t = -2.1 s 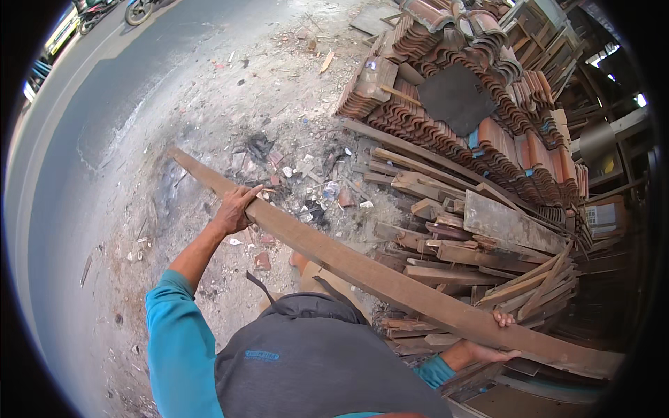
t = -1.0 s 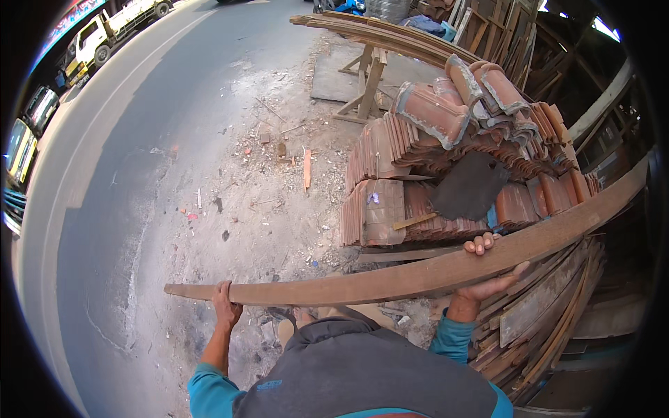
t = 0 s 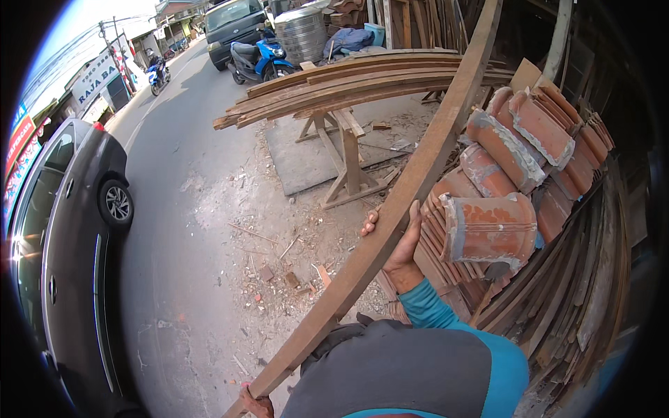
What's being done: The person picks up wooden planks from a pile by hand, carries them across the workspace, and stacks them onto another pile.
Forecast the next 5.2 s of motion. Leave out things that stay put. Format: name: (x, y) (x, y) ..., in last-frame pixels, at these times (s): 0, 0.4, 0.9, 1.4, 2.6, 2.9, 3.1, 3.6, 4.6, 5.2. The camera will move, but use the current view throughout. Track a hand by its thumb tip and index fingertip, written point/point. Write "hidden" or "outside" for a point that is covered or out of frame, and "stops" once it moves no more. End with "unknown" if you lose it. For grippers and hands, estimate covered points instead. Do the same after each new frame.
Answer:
long brown wooden plank: (402, 204) (380, 149) (380, 125) (386, 94) (361, 92) (357, 91) (359, 88) (341, 83) (306, 87) (336, 80)
left hand: (256, 388)/(250, 387) (225, 346)/(209, 336) (207, 267)/(197, 257) (236, 192)/(231, 185) (296, 131)/(293, 116) (261, 143)/(261, 127) (261, 138)/(263, 124) (283, 107)/(286, 92) (267, 106)/(261, 94) (270, 103)/(264, 92)
right hand: (422, 203)/(382, 211) (369, 162)/(344, 173) (372, 127)/(354, 132) (393, 99)/(374, 101) (349, 100)/(350, 105) (348, 96)/(348, 100) (349, 93)/(348, 96) (364, 95)/(365, 104) (364, 163)/(370, 169) (359, 185)/(363, 194)

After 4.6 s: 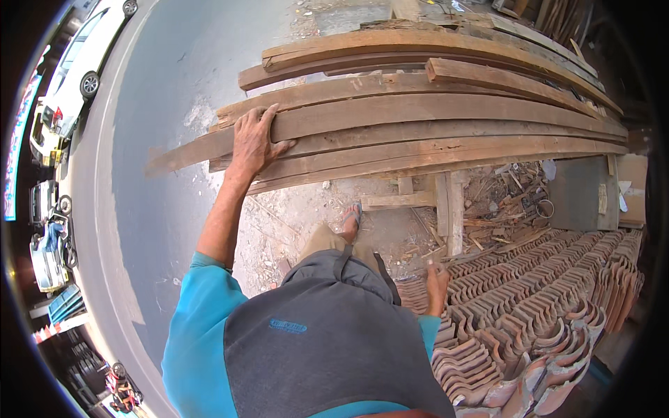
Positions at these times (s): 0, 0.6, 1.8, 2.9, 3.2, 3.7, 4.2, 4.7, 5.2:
long brown wooden plank: (387, 109) (451, 104) hidden hidden hidden hidden hidden hidden hidden
left hand: (290, 143)/(276, 106) (297, 148)/(284, 116) (384, 298)/(400, 288) outside outside (403, 412)/(408, 404) outside/(434, 415) outside outside
right hand: (430, 263)/(432, 263) (411, 281)/(410, 286) (322, 332)/(312, 327) (297, 382)/(292, 378) (319, 395)/(314, 392) outside outside outside outside

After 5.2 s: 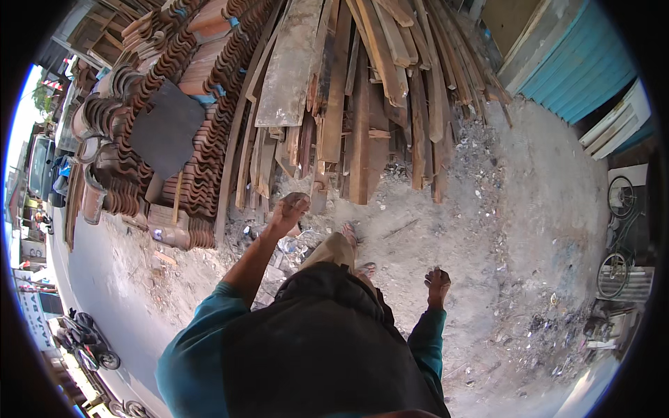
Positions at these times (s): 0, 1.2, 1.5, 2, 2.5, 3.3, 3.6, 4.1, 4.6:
grey-brown wooden plank: (378, 44) outside outside outside outside (333, 9) (307, 34) (308, 82) (311, 86)
left hand: (302, 200)/(305, 197) (345, 223)/(329, 229) (343, 250)/(328, 258) (283, 168)/(275, 166) (284, 122)/(283, 125) (345, 54)/(335, 58) (298, 87)/(285, 87) (272, 211)/(261, 203) (294, 264)/(283, 259)
right hand: (437, 267)/(433, 269) (401, 24)/(417, 20) (393, 25)/(408, 19) outside (362, 29)/(345, 36) (377, 74)/(377, 82) (394, 95)/(392, 102) (339, 65)/(335, 76) (297, 81)/(297, 85)

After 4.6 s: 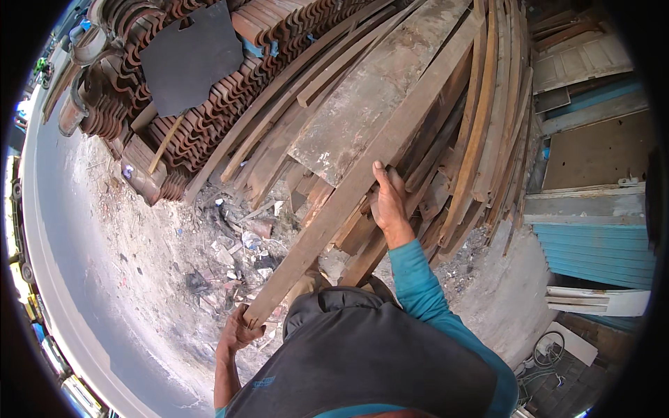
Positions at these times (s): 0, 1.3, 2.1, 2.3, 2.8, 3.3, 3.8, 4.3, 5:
orange-brown plank with a grey side: (500, 104) (499, 114) (511, 138) (506, 153) (500, 138) (425, 161) (407, 156) (425, 122) (405, 103)
left hand: (264, 328)/(254, 314) (272, 282)/(264, 279) (323, 225)/(315, 213) (394, 198)/(385, 188) (472, 212)/(450, 190) (314, 325)/(301, 264) (298, 324)/(286, 281) (290, 308)/(275, 274) (286, 311)/(272, 282)
right hand: (378, 162)/(374, 158) (470, 180)/(490, 181) (492, 227)/(472, 210) (469, 251)/(447, 231) (444, 263)/(429, 246) (465, 183)/(439, 173) (430, 138)/(415, 130) (407, 130)/(401, 131) (369, 144)/(364, 147)

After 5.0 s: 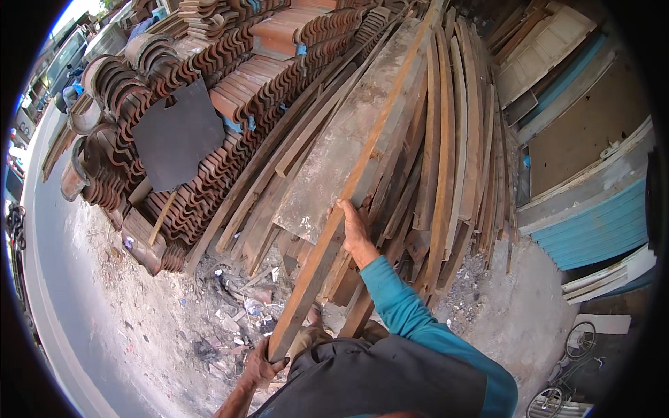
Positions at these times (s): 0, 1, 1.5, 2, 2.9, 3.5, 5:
orange-brown plank with a grey side: (371, 157) (275, 161) hidden hidden hidden hidden hidden
long yellowish wooden plank: (446, 146) (446, 146) (450, 163) (445, 171) (387, 202) (362, 208) (268, 180)
left hand: (289, 362)/(274, 337) (252, 252)/(238, 234) (343, 280)/(340, 269) (406, 264)/(402, 262) (283, 400)/(271, 359) (257, 408)/(247, 391) (265, 345)/(256, 342)
right hand: (343, 201)/(340, 205) (419, 218)/(429, 214) (423, 253)/(446, 242) (416, 257)/(427, 246) (422, 166)/(390, 170) (370, 222)/(337, 233) (406, 218)/(432, 201)

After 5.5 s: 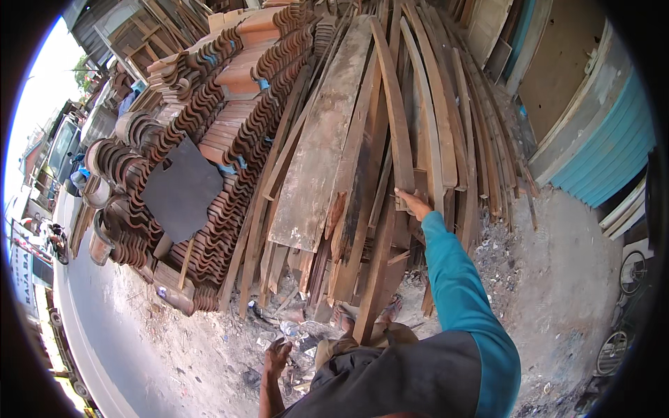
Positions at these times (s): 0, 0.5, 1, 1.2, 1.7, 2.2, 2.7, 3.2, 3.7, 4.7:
brown wooden beam: (395, 110) (393, 162) (343, 189) (325, 204) (331, 222) (250, 191) (265, 156) stops
light tan plank with a grey edge: (426, 110) (426, 110) (426, 110) (426, 110) (426, 110) (426, 110) (432, 128) (425, 124) (391, 162) (344, 213)
left hand: (289, 343)/(283, 339) (325, 274)/(325, 266) (331, 288)/(331, 281) (297, 325)/(291, 302) (284, 381)/(263, 359) (237, 301)/(210, 283) (295, 339)/(282, 332) (333, 293)/(322, 279) (365, 253)/(370, 250) (282, 390)/(282, 371)
right hand: (396, 189)/(412, 189) (401, 225)/(385, 231) (364, 280)/(362, 275) (361, 223)/(354, 226) (326, 229)/(322, 226) (247, 181)/(263, 179) (439, 203)/(458, 201) (426, 209)/(420, 212) (358, 295)/(355, 294) (339, 233)/(337, 231)

